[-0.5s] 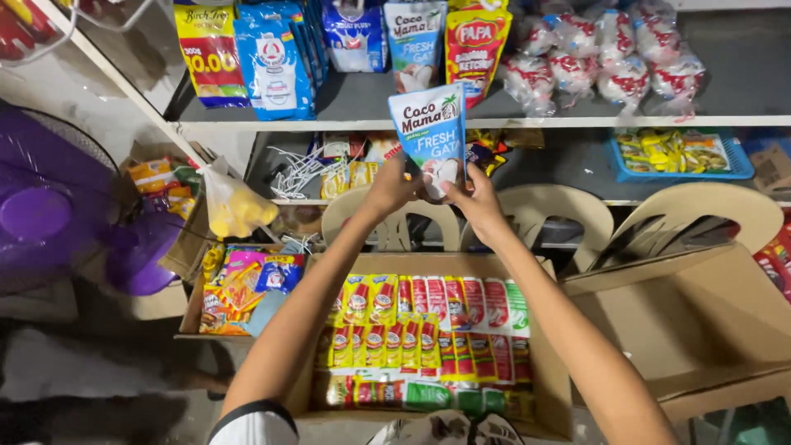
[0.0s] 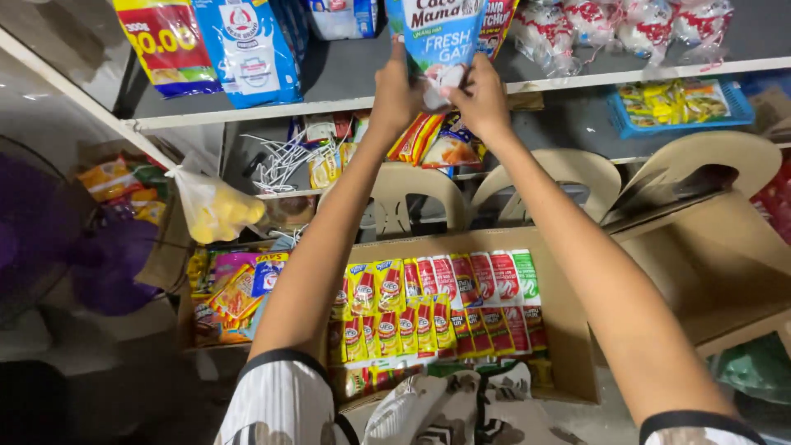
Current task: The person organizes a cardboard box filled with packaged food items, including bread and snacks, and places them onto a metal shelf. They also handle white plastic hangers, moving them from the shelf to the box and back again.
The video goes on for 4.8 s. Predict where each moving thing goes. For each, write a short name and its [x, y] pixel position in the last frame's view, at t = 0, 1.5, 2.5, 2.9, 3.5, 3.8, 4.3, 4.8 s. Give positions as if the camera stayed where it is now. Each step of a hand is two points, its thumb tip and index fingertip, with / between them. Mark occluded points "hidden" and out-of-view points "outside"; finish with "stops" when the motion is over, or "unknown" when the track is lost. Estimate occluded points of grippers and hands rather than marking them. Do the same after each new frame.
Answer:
left hand: [420, 78]/[406, 38] [423, 87]/[410, 67] [415, 100]/[402, 68] [417, 101]/[402, 67] [417, 120]/[409, 76] [410, 122]/[411, 78] [415, 128]/[414, 86] [422, 134]/[412, 90]
right hand: [442, 90]/[460, 72] [437, 80]/[451, 68] [445, 88]/[461, 64] [445, 87]/[461, 63] [448, 92]/[470, 56] [453, 99]/[468, 58] [456, 115]/[467, 69] [454, 115]/[469, 68]

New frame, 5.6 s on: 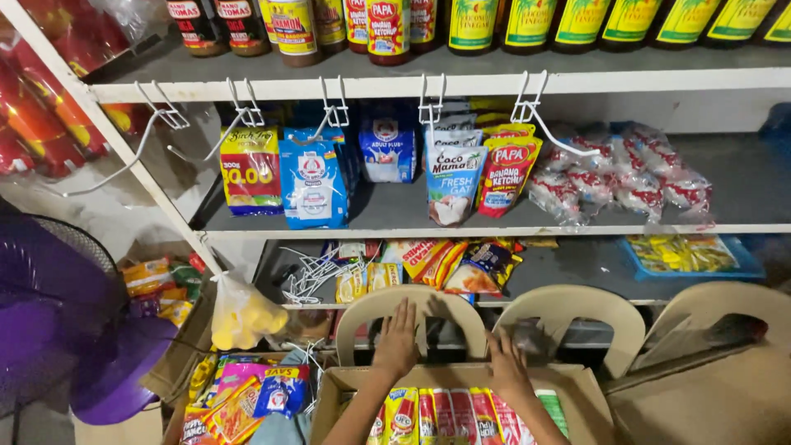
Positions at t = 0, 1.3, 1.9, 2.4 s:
strip of yellow sachets: [398, 419] [398, 419] [336, 399] [252, 363]
left hand: [410, 343]/[409, 302] outside outside outside
right hand: [486, 373]/[488, 330] outside [430, 404]/[431, 400] [383, 428]/[385, 424]

